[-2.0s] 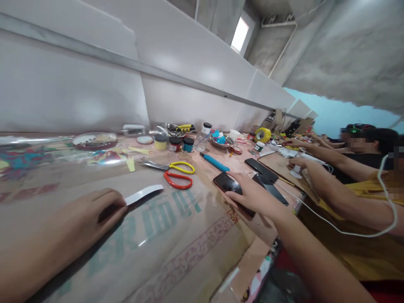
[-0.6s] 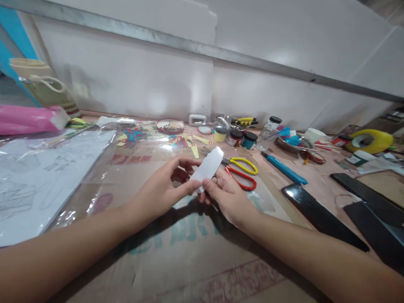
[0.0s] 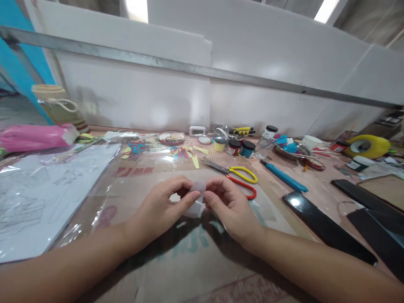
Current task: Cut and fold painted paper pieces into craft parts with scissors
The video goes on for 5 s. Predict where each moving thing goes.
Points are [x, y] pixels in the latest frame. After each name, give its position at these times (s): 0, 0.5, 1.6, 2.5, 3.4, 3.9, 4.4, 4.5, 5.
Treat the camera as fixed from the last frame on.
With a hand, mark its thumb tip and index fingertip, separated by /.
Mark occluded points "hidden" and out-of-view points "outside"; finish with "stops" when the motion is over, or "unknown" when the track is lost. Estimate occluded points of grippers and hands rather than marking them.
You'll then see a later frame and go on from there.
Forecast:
curved white paper strip: [196, 199] [202, 199] [205, 210] [205, 209] [205, 212] [205, 213] [205, 214] [206, 214] [205, 222]
left hand: [197, 193]/[196, 199] [194, 196]/[202, 197] [201, 207]/[203, 208] [199, 205]/[203, 210] [199, 206]/[201, 212] [196, 203]/[204, 212] [197, 206]/[200, 213] [199, 207]/[203, 212] [201, 206]/[200, 197]
right hand: [204, 191]/[204, 192] [204, 204]/[200, 208] [206, 221]/[212, 233] [206, 222]/[210, 231] [206, 224]/[211, 235] [205, 226]/[211, 237] [207, 227]/[213, 239] [207, 226]/[214, 238] [209, 219]/[211, 224]

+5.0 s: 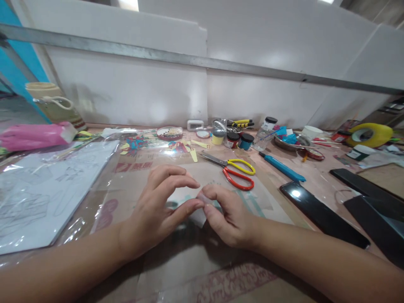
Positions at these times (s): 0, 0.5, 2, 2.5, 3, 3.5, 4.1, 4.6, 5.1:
left hand: [196, 196]/[195, 187] [196, 197]/[201, 196] [191, 185]/[192, 192] [195, 185]/[196, 184] [185, 188]/[201, 189] [196, 185]/[194, 186] [196, 185]/[201, 189] [199, 192]/[199, 199] [189, 197]/[195, 205]
right hand: [205, 208]/[206, 212] [205, 209]/[211, 219] [201, 204]/[205, 210] [204, 197]/[209, 202] [203, 198]/[208, 202] [203, 198]/[209, 202] [202, 202]/[208, 207] [200, 215]/[210, 225] [201, 206]/[206, 212]

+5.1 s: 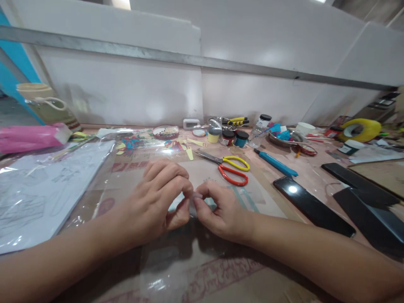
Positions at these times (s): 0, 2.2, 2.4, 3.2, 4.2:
curved white paper strip: [193, 203] [193, 180] [193, 180] [99, 111] hidden
right hand: [195, 201]/[199, 206] [202, 162]/[204, 171] [204, 160]/[205, 172] [191, 170]/[189, 181] [188, 172]/[187, 185]

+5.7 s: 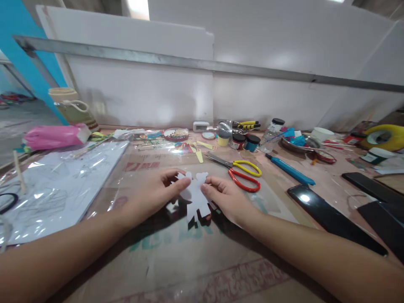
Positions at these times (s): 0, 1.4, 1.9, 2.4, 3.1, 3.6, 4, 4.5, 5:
notched white paper cutout: [196, 195] [196, 186] [199, 189] [198, 190] stops
right hand: [197, 184]/[198, 192] [203, 197]/[197, 203] [201, 203]/[200, 206] [201, 204]/[199, 207] [203, 209]/[204, 211] stops

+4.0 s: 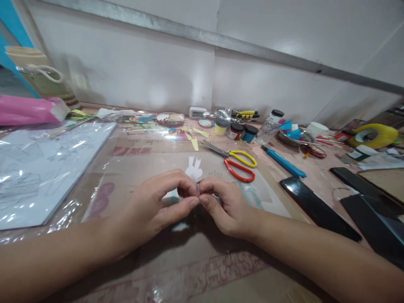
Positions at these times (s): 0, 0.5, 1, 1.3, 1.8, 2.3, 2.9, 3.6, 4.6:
left hand: [194, 198]/[192, 203] [193, 198]/[192, 206] [192, 199]/[193, 205] [191, 198]/[194, 205] [190, 200]/[191, 206] [192, 197]/[194, 203] [193, 197]/[194, 204] [192, 196]/[191, 204] [195, 200]/[208, 189]
right hand: [198, 198]/[198, 202] [198, 198]/[198, 203] [198, 197]/[198, 202] [198, 198]/[199, 204] [196, 198]/[197, 205] [198, 199]/[198, 203] [198, 199]/[199, 205] [197, 197]/[197, 203] [198, 195]/[204, 192]

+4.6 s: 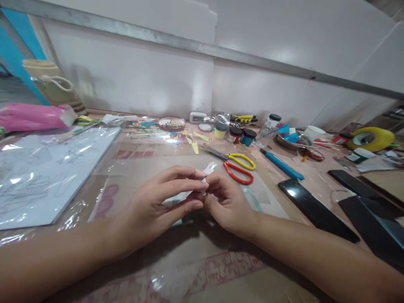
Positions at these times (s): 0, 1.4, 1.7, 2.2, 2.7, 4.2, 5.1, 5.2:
left hand: [195, 200]/[207, 189] [193, 196]/[200, 199] [192, 196]/[201, 200] [192, 198]/[201, 200] [188, 197]/[194, 202] [190, 201]/[197, 207] [186, 196]/[191, 202] [190, 197]/[193, 200]
right hand: [199, 195]/[204, 193] [204, 195]/[203, 196] [203, 195]/[204, 198] [202, 196]/[203, 200] [200, 200]/[202, 202] [201, 203]/[202, 202] [205, 205]/[201, 198] [207, 202]/[201, 196]

